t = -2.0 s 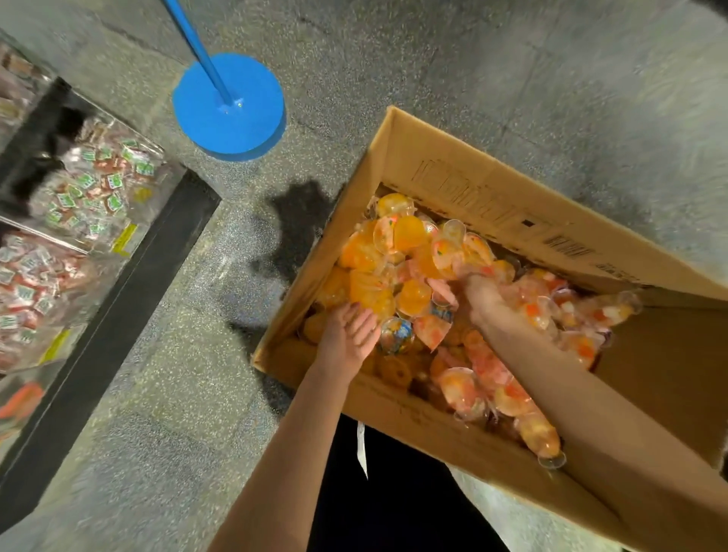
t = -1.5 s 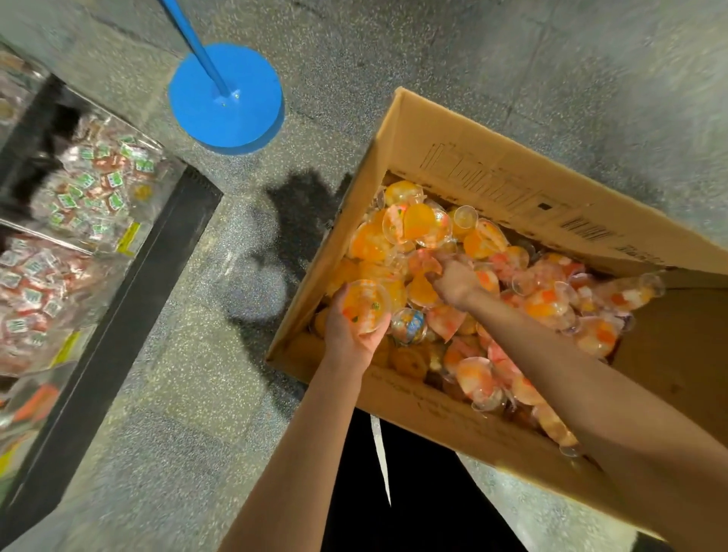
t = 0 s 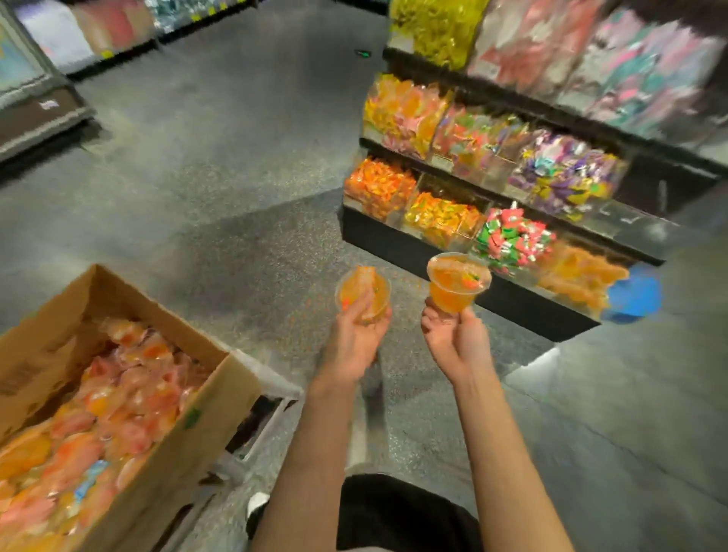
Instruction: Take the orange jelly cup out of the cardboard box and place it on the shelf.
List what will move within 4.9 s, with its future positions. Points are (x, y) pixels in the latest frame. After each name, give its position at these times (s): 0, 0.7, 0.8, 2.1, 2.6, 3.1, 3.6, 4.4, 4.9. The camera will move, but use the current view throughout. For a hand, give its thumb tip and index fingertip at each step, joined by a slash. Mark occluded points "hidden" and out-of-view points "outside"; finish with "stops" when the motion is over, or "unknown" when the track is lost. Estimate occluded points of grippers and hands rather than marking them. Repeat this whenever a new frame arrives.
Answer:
orange jelly cup: (362, 293) (606, 265) (616, 257) (573, 273) (595, 274) (627, 286) (618, 292) hidden hidden
orange jelly cup: (456, 282) (684, 273) (693, 263) (622, 284) (628, 278) hidden hidden hidden hidden
left hand: (375, 297)/(380, 288) (636, 282)/(610, 258) (645, 266)/(618, 249) (582, 281)/(577, 277) (602, 277)/(600, 281) (601, 276)/(596, 281) (588, 286)/(589, 287) (592, 276)/(587, 275) (447, 361)/(446, 354)
right hand: (446, 299)/(442, 297) (694, 287)/(678, 281) (708, 271)/(692, 273) (608, 277)/(603, 286) (607, 278)/(600, 283) (633, 278)/(624, 284) (631, 285)/(615, 295) (615, 234)/(605, 241) (474, 283)/(464, 289)

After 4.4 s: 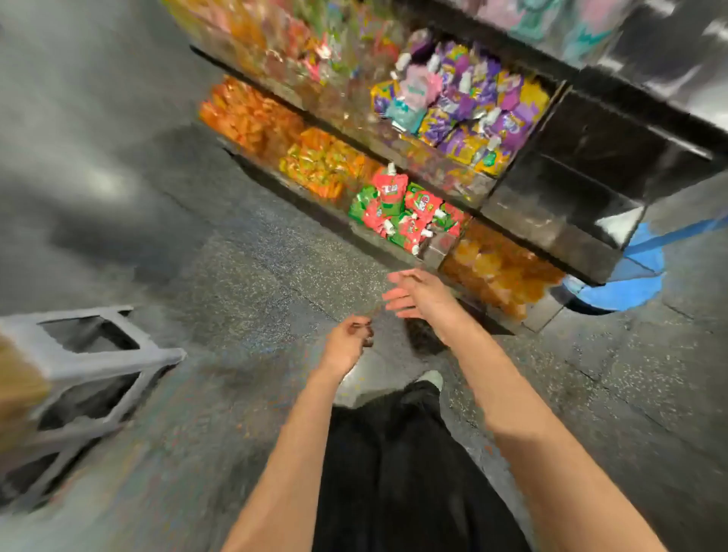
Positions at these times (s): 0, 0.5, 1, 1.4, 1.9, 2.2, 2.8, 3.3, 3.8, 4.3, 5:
left hand: (364, 332)/(369, 325) outside outside outside outside outside outside outside outside outside outside
right hand: (392, 277)/(389, 279) outside outside outside outside outside outside outside outside outside outside

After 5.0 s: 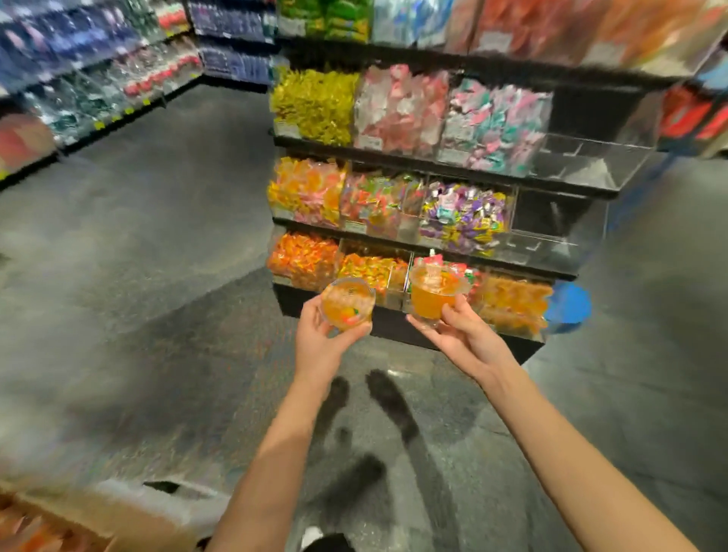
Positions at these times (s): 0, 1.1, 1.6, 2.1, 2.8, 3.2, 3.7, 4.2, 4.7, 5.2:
orange jelly cup: (436, 289) (560, 240) (523, 290) (492, 305) (494, 304) (496, 298) (496, 298) (496, 298) hidden hidden
orange jelly cup: (348, 303) (515, 238) (483, 278) (472, 295) (489, 297) (506, 301) (512, 311) (512, 306) hidden hidden
left hand: (371, 329)/(340, 297) (526, 247)/(510, 236) (499, 287)/(482, 273) (486, 306)/(472, 290) (489, 299)/(497, 292) (513, 314)/(498, 290) (495, 312)/(485, 301) (490, 313)/(485, 307) (456, 273)/(452, 267) (346, 349)/(335, 344)
right hand: (441, 311)/(432, 279) (556, 248)/(558, 237) (512, 287)/(526, 290) (485, 306)/(492, 305) (500, 297)/(509, 300) (509, 299)/(505, 302) (514, 309)/(517, 315) (515, 306)/(521, 313) (485, 243)/(483, 248) (356, 291)/(346, 294)

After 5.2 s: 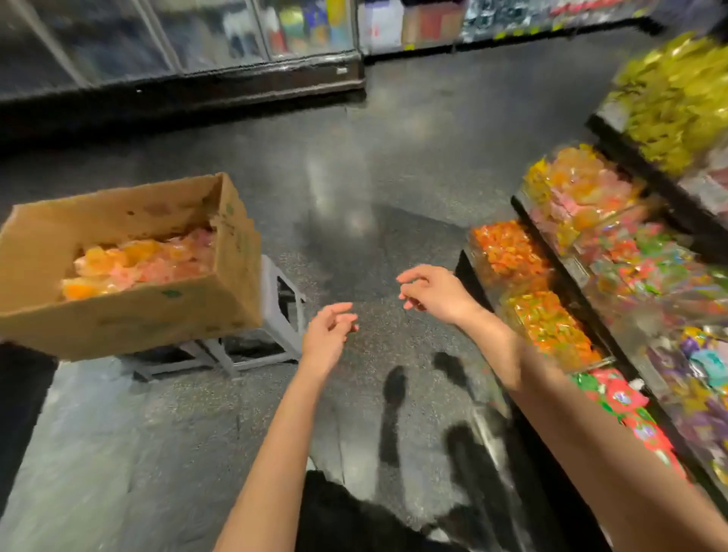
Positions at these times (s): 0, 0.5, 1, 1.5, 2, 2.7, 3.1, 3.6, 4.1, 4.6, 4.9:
orange jelly cup: hidden hidden (71, 290) (71, 290) (69, 292) (74, 280) (111, 260) (117, 252) (116, 205) (259, 263) (409, 416)
orange jelly cup: hidden hidden (80, 260) (80, 260) (80, 260) (80, 260) (80, 260) (94, 255) (105, 202) (226, 239) (368, 356)
left hand: (350, 322)/(352, 311) (72, 298)/(76, 285) outside (39, 269)/(40, 280) (78, 280)/(60, 280) (78, 274)/(61, 268) (83, 279)/(65, 262) (87, 256)/(84, 245) (99, 197)/(107, 197) (209, 233)/(247, 232) (359, 362)/(387, 325)
right hand: (406, 292)/(397, 286) (107, 240)/(100, 242) (43, 224)/(31, 229) (79, 238)/(67, 241) (105, 266)/(96, 267) (74, 269)/(85, 281) (91, 267)/(106, 264) (95, 262)/(120, 249) (90, 225)/(116, 199) (234, 289)/(262, 249) (359, 423)/(422, 397)

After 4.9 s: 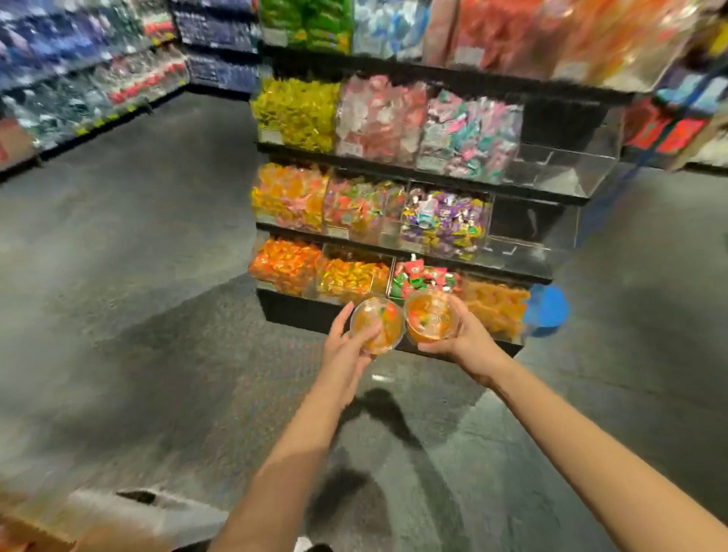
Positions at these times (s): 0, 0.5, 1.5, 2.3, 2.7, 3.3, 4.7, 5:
orange jelly cup: (431, 316) (497, 276) (518, 298) (520, 301) (514, 311) stops
orange jelly cup: (377, 324) (450, 266) (487, 305) (501, 307) (485, 317) (488, 311) (536, 301) (524, 310)
left hand: (382, 328)/(360, 303) (453, 262)/(446, 261) (490, 303)/(485, 302) (506, 301)/(497, 307) (490, 314)/(480, 319) (493, 308)/(482, 313) (499, 306)/(498, 310) (491, 311)/(492, 310)
right hand: (418, 355)/(424, 303) (494, 287)/(498, 281) (517, 302)/(511, 299) (520, 305)/(521, 304) (516, 312)/(518, 308) (514, 311)/(520, 304) (530, 302)/(543, 300) (517, 308)/(531, 305)

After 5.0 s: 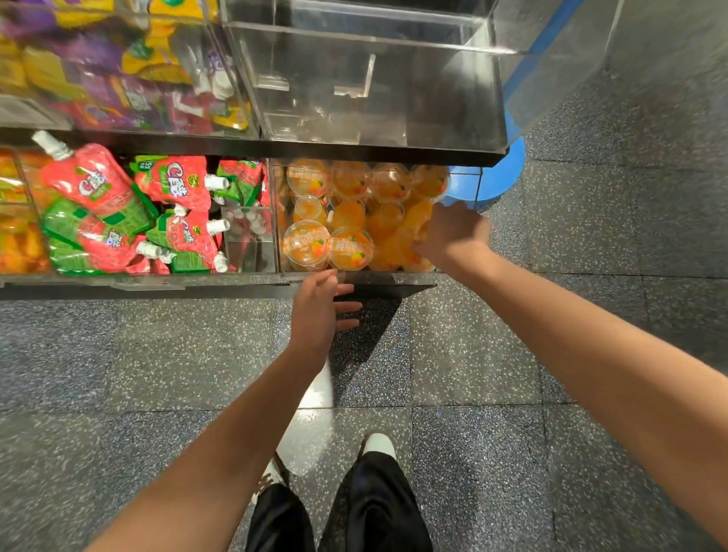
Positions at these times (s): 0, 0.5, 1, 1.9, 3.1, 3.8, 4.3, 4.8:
orange jelly cup: (424, 240) (452, 232) (448, 242) (440, 235) (428, 248) (433, 247) hidden hidden
left hand: (331, 279)/(337, 270) (395, 259)/(398, 244) (432, 255)/(412, 237) (369, 248)/(371, 248) (394, 258)/(394, 217) (340, 291)/(338, 274) unknown
right hand: (407, 238)/(442, 219) (435, 226)/(464, 217) (436, 245)/(453, 219) (439, 259)/(435, 215) (425, 267)/(428, 225) (415, 263)/(424, 265) unknown

